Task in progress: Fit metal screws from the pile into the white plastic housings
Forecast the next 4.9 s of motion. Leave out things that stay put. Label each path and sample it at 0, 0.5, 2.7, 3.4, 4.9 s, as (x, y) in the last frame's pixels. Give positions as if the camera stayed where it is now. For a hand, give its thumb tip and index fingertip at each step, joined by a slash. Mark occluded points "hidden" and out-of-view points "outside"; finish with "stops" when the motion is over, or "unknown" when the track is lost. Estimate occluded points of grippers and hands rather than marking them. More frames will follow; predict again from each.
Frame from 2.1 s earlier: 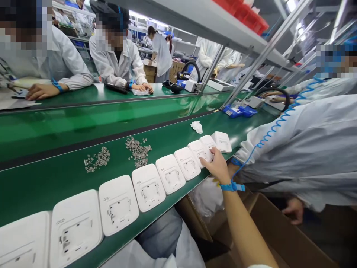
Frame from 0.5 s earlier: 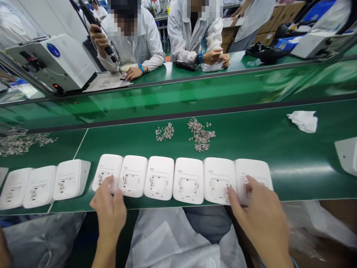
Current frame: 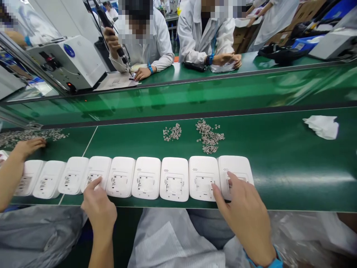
white plastic housing: (147, 178) (190, 166) stops
white plastic housing: (174, 179) (185, 174) stops
left hand: (100, 188)/(99, 179) outside (323, 211)/(319, 195) (328, 206)/(312, 187) (335, 213)/(315, 189)
right hand: (218, 188)/(229, 172) (320, 176)/(316, 174) (231, 107)/(230, 108) (300, 164)/(296, 167) (305, 169)/(293, 169)

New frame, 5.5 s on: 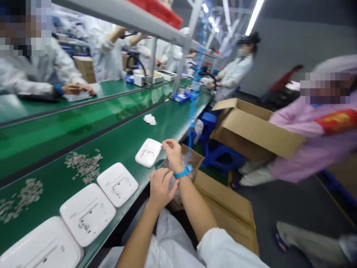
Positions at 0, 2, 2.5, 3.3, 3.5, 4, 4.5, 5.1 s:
open cardboard box of bagged white parts: hidden outside outside (271, 211) (259, 202) (266, 215) (282, 232) (296, 239)
right hand: (166, 143)/(166, 144) outside outside (240, 169)/(244, 172) (221, 166)/(226, 167) (232, 198)/(238, 199) outside (227, 167)/(232, 167)

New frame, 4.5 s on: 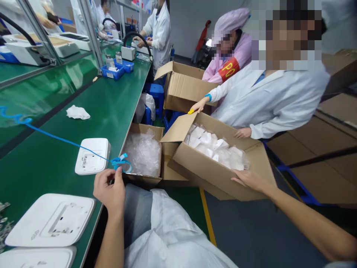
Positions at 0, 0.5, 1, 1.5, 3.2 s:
open cardboard box of bagged white parts: (219, 156) (224, 158) (225, 161) (227, 165) (207, 152)
left hand: (119, 168)/(116, 172) (117, 169)/(114, 173) (117, 170)/(115, 174) (118, 170)/(116, 175) (129, 166)/(123, 171)
right hand: (233, 178)/(234, 175) (177, 133)/(181, 130) unknown

